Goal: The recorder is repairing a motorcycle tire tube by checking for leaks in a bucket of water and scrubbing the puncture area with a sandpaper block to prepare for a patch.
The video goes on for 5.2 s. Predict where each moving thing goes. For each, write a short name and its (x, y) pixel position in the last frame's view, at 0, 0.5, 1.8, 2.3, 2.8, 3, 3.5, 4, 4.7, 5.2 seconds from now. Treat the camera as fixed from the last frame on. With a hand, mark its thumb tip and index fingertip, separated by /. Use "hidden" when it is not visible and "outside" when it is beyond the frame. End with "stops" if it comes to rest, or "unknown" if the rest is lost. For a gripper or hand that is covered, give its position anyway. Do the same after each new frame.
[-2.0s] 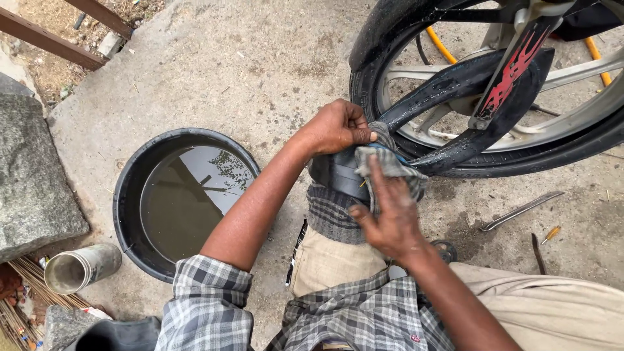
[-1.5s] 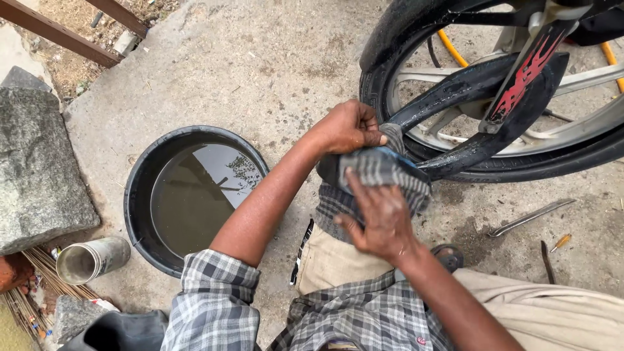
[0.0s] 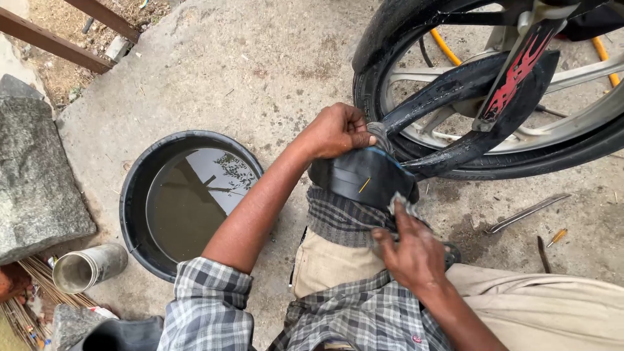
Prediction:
black inner tube with blue stripe: (366, 175) (368, 180) (342, 167) (342, 168) (341, 168) (356, 166) (349, 172) (347, 174) (348, 166) (350, 167)
gray checked cloth: (361, 214) (366, 219) (347, 210) stops
maroon and orange sandpaper block: hidden hidden hidden outside outside outside outside (606, 331) outside outside
left hand: (373, 144)/(357, 140) (374, 146)/(357, 141) (291, 213)/(287, 207) unknown
right hand: (382, 225)/(406, 197) (392, 223)/(404, 192) outside outside unknown

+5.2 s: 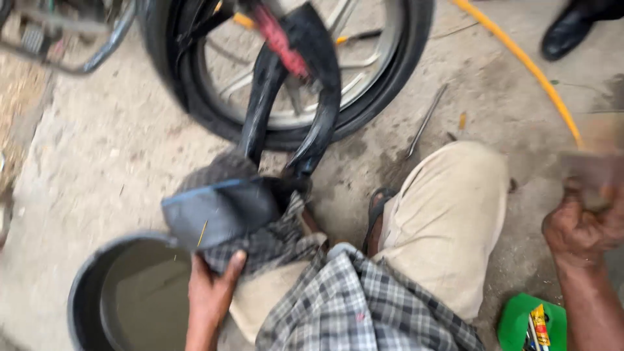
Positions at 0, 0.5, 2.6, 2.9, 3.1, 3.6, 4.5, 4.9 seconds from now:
black inner tube with blue stripe: (222, 210) (243, 209) hidden hidden (255, 198) (243, 210) (224, 209) (218, 205)
maroon and orange sandpaper block: (593, 171) (442, 142) (596, 334) outside outside (281, 147) (252, 140) (325, 165)
left hand: (242, 254)/(202, 240) (257, 256)/(210, 237) unknown
right hand: (566, 188)/(577, 169) (430, 168)/(428, 144) (569, 340)/(586, 348) outside (609, 301)/outside (292, 173)/(293, 149) (263, 182)/(258, 160) (336, 194)/(329, 160)

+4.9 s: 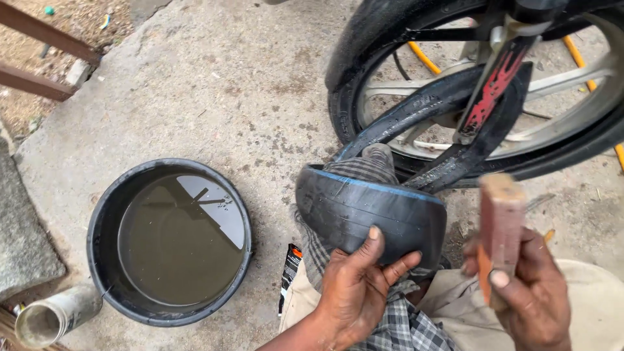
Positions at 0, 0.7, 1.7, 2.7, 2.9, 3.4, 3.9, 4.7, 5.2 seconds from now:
black inner tube with blue stripe: (372, 214) (381, 210) (373, 202) (385, 203) (375, 203) (385, 202) (373, 202) (376, 200) (380, 211)
maroon and orange sandpaper block: (499, 239) (446, 260) (431, 269) (487, 202) (450, 239) (485, 187) (451, 229) (462, 200) (498, 223)
left hand: (375, 230)/(388, 217) (404, 224)/(412, 213) (400, 221)/(402, 207) (419, 223)/(420, 208) (415, 223)/(412, 208) (409, 221)/(411, 207) (407, 221)/(410, 205) (408, 223)/(412, 209) (406, 223)/(408, 205)
right hand: (505, 279)/(500, 232) (430, 277)/(465, 238) (421, 272)/(444, 248) (447, 240)/(467, 216) (436, 252)/(465, 215) (466, 223)/(504, 183) (435, 248)/(459, 212) (450, 232)/(479, 203) (456, 244)/(473, 225)

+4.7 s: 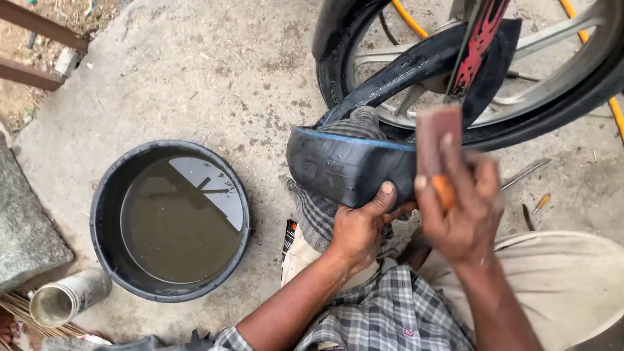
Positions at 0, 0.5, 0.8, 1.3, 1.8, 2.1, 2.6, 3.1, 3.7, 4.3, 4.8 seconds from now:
black inner tube with blue stripe: (355, 166) (359, 176) (353, 166) (358, 169) (353, 168) (356, 169) (346, 164) (350, 170) (344, 170) (350, 179) (348, 169)
maroon and orange sandpaper block: (439, 156) (472, 174) (439, 148) (459, 182) (443, 191) (414, 228) (414, 181) (444, 136) (413, 202) (444, 184) (411, 220)
left hand: (387, 185)/(392, 173) (384, 184)/(388, 169) (385, 183)/(389, 170) (384, 182)/(385, 168) (386, 205)/(376, 176) (390, 206)/(384, 179) (389, 204)/(383, 183) (388, 199)/(382, 181) (382, 205)/(379, 186) (382, 204)/(379, 183) (382, 200)/(379, 182)
right hand: (429, 191)/(455, 157) (433, 200)/(446, 177) (426, 178)/(457, 139) (435, 200)/(447, 188) (441, 207)/(462, 170) (404, 246)/(424, 208) (409, 204)/(425, 167) (421, 187)/(435, 159) (407, 213)/(419, 183) (420, 215)/(439, 179) (411, 228)/(420, 202)

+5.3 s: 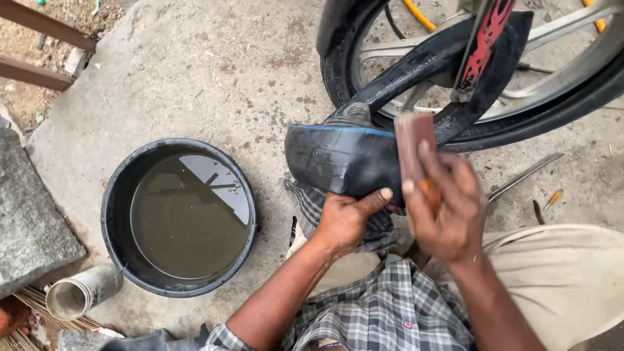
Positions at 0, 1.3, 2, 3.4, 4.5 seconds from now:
black inner tube with blue stripe: (351, 161) (347, 168) (346, 173) (352, 178) (357, 174)
maroon and orange sandpaper block: (417, 161) (409, 152) (411, 206) (444, 168) (434, 143)
left hand: (392, 196)/(392, 185) (390, 208)/(392, 201) (388, 210)/(393, 207) (392, 211)/(396, 213) (394, 218)/(397, 216)
right hand: (414, 195)/(429, 158) (408, 187)/(423, 156) (396, 222)/(406, 189) (424, 201)/(440, 167) (418, 177)/(436, 141)

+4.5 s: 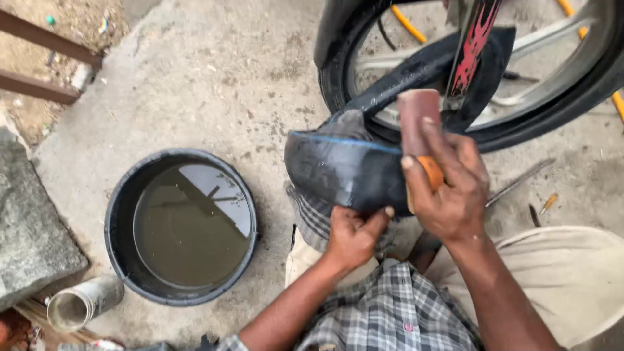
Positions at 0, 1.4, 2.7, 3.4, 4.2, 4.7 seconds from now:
black inner tube with blue stripe: (351, 173) (324, 174) (336, 181) (327, 178) (326, 177) (336, 184)
maroon and orange sandpaper block: (421, 138) (384, 191) (382, 149) (373, 168) (378, 172) (389, 153)
left hand: (387, 213)/(390, 211) (364, 209)/(362, 193) (373, 214)/(372, 198) (374, 215)/(375, 200) (371, 216)/(365, 194) (369, 218)/(364, 191)
right hand: (407, 171)/(423, 136) (385, 213)/(383, 180) (385, 187)/(386, 152) (385, 201)/(382, 166) (387, 204)/(387, 169) (390, 190)/(395, 155)

